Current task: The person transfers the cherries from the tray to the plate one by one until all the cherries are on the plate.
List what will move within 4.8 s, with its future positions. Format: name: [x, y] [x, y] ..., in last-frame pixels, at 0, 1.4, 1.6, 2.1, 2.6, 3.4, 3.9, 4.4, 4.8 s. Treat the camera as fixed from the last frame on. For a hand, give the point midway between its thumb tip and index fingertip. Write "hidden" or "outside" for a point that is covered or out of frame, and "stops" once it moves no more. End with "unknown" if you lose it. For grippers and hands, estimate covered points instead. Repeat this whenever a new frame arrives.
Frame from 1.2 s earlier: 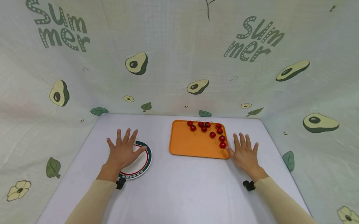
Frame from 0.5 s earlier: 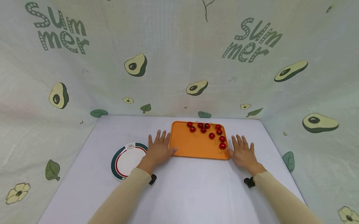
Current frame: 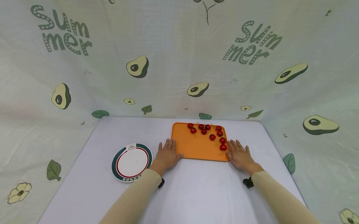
orange tray: [200, 142] [193, 158] stops
white plate with green rim: [132, 162] [132, 162] [132, 162] [132, 162] [134, 161] [138, 156] stops
red cherry: [213, 137] [213, 137] [213, 137] [213, 137] [213, 137] [213, 137] [213, 137] [213, 137] [207, 152]
left hand: [179, 149] [166, 171] [156, 165] [115, 155] [117, 156] [121, 155] stops
right hand: [230, 148] [225, 164] [225, 165] unknown

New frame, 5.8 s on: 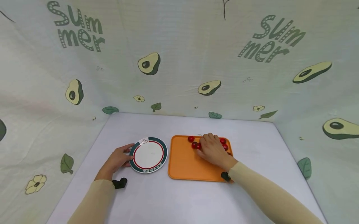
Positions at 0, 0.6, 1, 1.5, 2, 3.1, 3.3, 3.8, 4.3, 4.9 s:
red cherry: [199, 146] [176, 145] [163, 148] [155, 153] [151, 154] stops
right hand: [201, 149] [178, 147] [165, 150] [157, 154] [153, 155] [173, 147] [190, 146] [229, 149] [232, 157] [231, 158]

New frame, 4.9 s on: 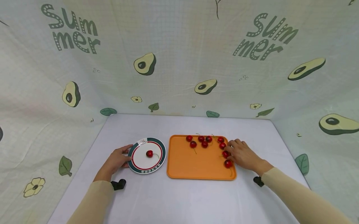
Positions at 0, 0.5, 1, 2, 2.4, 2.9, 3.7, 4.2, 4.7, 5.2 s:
red cherry: [225, 154] [223, 153] [220, 149] [193, 143] [178, 144] [162, 143] [155, 146] stops
right hand: [229, 157] [226, 156] [222, 151] [195, 144] [179, 145] [163, 144] [156, 147] [153, 148] [153, 148] [160, 146]

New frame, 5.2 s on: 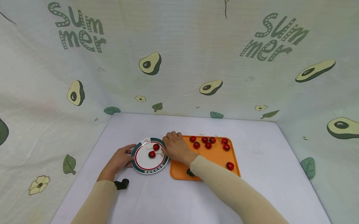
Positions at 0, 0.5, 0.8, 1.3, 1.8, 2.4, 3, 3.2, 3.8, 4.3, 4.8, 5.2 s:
red cherry: [230, 166] [230, 166] [230, 166] [230, 166] [230, 166] [230, 166] [225, 161] [219, 158] [190, 150] [167, 148] [160, 148] [159, 148]
right hand: [163, 146] [183, 145] [202, 147] [228, 157] [234, 167] [235, 169] [228, 165] [222, 162] [193, 152] [169, 150] [162, 150] [160, 149]

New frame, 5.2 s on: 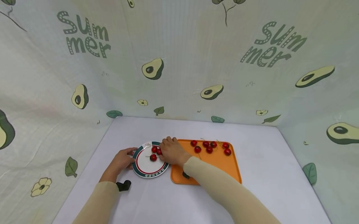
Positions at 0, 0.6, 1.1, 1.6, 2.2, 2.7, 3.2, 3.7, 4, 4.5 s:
red cherry: [227, 152] [227, 152] [227, 152] [227, 152] [228, 151] [227, 151] [228, 151] [227, 148] [221, 146] [201, 146]
right hand: [161, 153] [161, 153] [184, 147] [228, 148] [232, 152] [232, 152] [232, 152] [231, 151] [225, 149] [203, 148]

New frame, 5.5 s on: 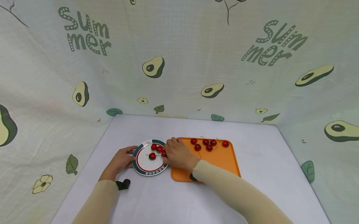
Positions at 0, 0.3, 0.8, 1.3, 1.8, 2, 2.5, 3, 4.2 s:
red cherry: [164, 153] [162, 154] stops
right hand: [166, 155] [164, 155] [159, 156] [160, 157] [162, 156] [165, 154] [192, 144] [223, 142] [229, 145]

